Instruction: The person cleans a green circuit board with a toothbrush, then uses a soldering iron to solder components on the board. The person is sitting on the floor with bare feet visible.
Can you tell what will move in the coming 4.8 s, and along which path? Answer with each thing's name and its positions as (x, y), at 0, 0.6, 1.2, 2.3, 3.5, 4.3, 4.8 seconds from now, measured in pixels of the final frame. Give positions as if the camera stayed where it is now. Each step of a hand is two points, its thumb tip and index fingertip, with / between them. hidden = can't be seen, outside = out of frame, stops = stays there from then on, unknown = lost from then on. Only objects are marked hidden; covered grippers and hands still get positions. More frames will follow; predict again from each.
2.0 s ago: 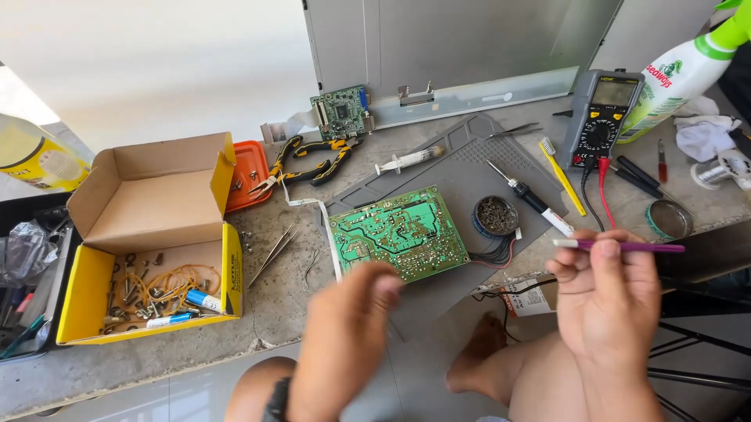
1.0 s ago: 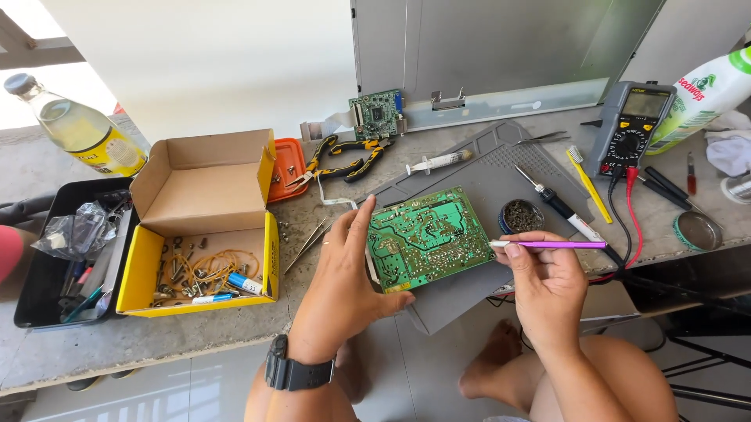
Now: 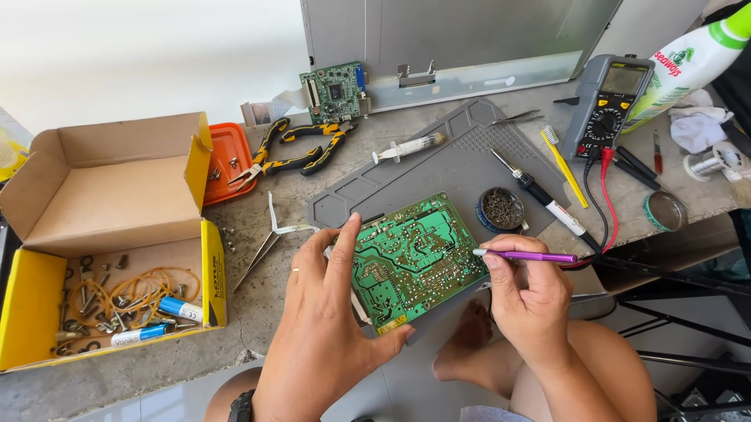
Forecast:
purple craft knife: (526, 256) (529, 246) (524, 246) (530, 239) (532, 250) stops
left hand: (408, 336)/(354, 218) (415, 337)/(363, 221) (418, 338)/(367, 225) (412, 336)/(375, 228) (405, 323)/(338, 227) stops

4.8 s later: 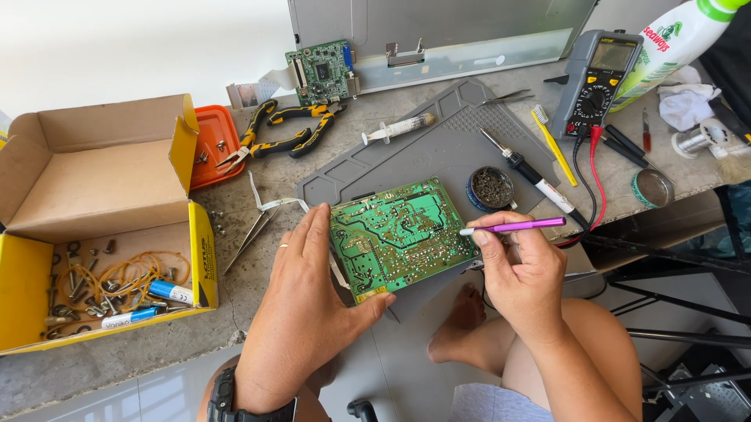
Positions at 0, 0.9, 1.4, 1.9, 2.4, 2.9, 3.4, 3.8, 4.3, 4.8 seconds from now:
purple craft knife: (514, 226) (519, 226) (511, 218) (508, 212) (507, 215) (514, 215) (421, 181) (319, 175) (281, 127) (227, 160)
small clear knife cap: hidden hidden hidden hidden hidden hidden hidden (271, 206) (202, 203) (207, 216)
left hand: (390, 301)/(324, 205) (389, 299)/(326, 207) (388, 299)/(328, 206) (390, 302)/(334, 199) (390, 300)/(332, 200) (391, 297)/(331, 201) (407, 326)/(340, 198) (268, 213)/(247, 191) (175, 227)/(175, 212) (179, 228)/(176, 223)
right hand: (482, 230)/(480, 226) (485, 228)/(484, 224) (481, 225)/(481, 225) (480, 222)/(483, 223) (480, 221)/(481, 225) (485, 220)/(483, 222) (425, 210)/(408, 185) (344, 175)/(340, 172) (237, 169)/(240, 145) (177, 211)/(174, 193)

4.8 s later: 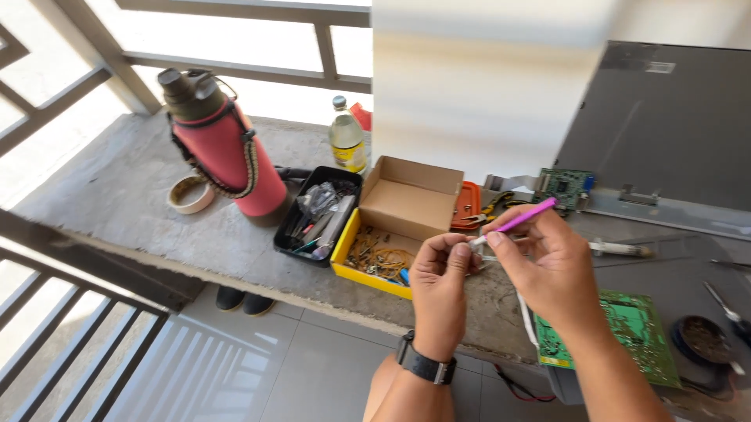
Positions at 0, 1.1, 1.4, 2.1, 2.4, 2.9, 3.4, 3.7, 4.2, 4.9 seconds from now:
large green circuit board: (601, 336) (601, 336) (601, 336) (601, 336) (590, 325) (601, 329) stops
purple craft knife: (514, 222) (334, 220) stops
yellow toothbrush: outside outside outside outside (677, 394) (715, 390) (726, 421) outside (724, 385) (679, 396)
small clear knife cap: (472, 247) hidden hidden (340, 197) stops
left hand: (465, 246)/(465, 243) (526, 291)/(533, 283) (557, 294)/(561, 285) (586, 324)/(570, 262) (568, 380)/(566, 278) (561, 376)/(583, 278) (561, 375)/(580, 278) (560, 375)/(575, 272) stops
right hand: (491, 237)/(495, 228) (557, 287)/(550, 273) outside outside outside/(693, 395) (711, 392)/(706, 386) outside/(703, 416) outside/(698, 417) (714, 389)/(706, 379) (671, 399)/(662, 403)

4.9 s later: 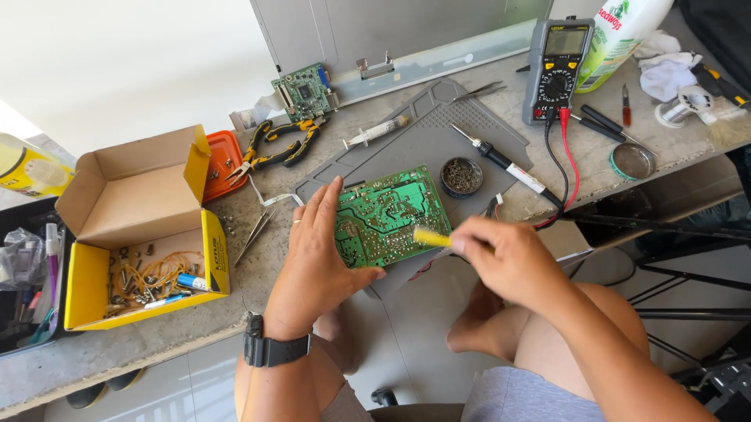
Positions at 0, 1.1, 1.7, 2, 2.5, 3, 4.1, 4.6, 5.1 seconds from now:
yellow toothbrush: (455, 244) (465, 235) (512, 257) (514, 252) (564, 220) (520, 128) (526, 127) stops
black and white soldering iron: (507, 165) (507, 165) (507, 165) (507, 165) (507, 165) (507, 165) (467, 244) (433, 225) (482, 241)
left hand: (381, 276)/(338, 180) (383, 277)/(345, 181) (381, 286)/(356, 184) (381, 287)/(355, 185) (382, 281)/(352, 181) (395, 281)/(355, 189) (485, 258)/(488, 230) (445, 230)/(454, 239) (480, 270)/(494, 261)
right hand: (458, 245)/(456, 251) (469, 243)/(465, 237) (508, 265)/(496, 264) (510, 259)/(498, 258) (562, 237)/(544, 220) (518, 140)/(516, 128) (493, 259)/(487, 242) (472, 287)/(470, 250) (504, 272)/(512, 230)

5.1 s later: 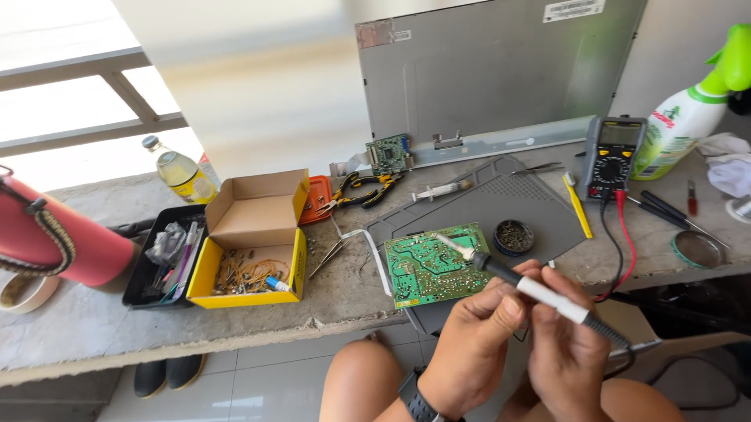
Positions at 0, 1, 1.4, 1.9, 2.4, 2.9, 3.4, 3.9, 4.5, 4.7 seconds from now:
black and white soldering iron: (521, 282) (586, 227) (584, 227) (587, 226) (595, 226) (659, 245) (602, 249) (545, 297) (554, 291) (554, 290)
short piece of solder wire: hidden hidden hidden hidden hidden hidden (359, 240) (489, 297) (502, 304) (503, 301)
left hand: (515, 300)/(529, 299) (357, 269)/(349, 250) (351, 272)/(350, 258) (360, 268)/(356, 267) (367, 267)/(366, 259) (352, 269)/(357, 268) (353, 266)/(362, 250) (476, 297)/(469, 290) (498, 314)/(489, 303) (498, 306)/(496, 303)
right hand: (539, 313)/(549, 276) (573, 224)/(586, 221) (570, 224)/(583, 220) (574, 222)/(588, 219) (597, 219)/(605, 219) (647, 235)/(667, 234) (592, 248)/(603, 232) (495, 323)/(518, 296) (516, 308)/(532, 299) (518, 306)/(532, 300)

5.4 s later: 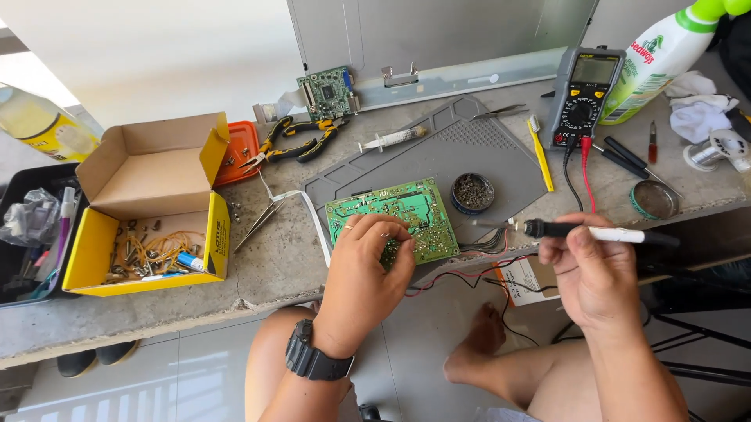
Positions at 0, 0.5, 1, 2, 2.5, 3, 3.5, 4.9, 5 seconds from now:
black and white soldering iron: (581, 232) (559, 232) (553, 238) (553, 245) (600, 230) (633, 228) (629, 227) (549, 245) (548, 244)
short piece of solder wire: (415, 238) (416, 236) (427, 231) (415, 229) (456, 192) (465, 179) (463, 183) (431, 230) (432, 230)
left hand: (410, 241)/(405, 243) (411, 245)/(407, 248) (419, 238)/(418, 239) (407, 235)/(404, 233) (448, 201)/(439, 210) (434, 183)/(440, 194) (445, 181)/(437, 192) (424, 235)/(421, 234) (425, 235)/(422, 233)
right hand: (576, 234)/(564, 222) (554, 222)/(548, 227) (551, 228)/(548, 231) (555, 235)/(546, 237) (601, 220)/(599, 220) (636, 217)/(629, 220) (631, 218)/(622, 218) (544, 237)/(547, 237) (544, 235)/(547, 237)

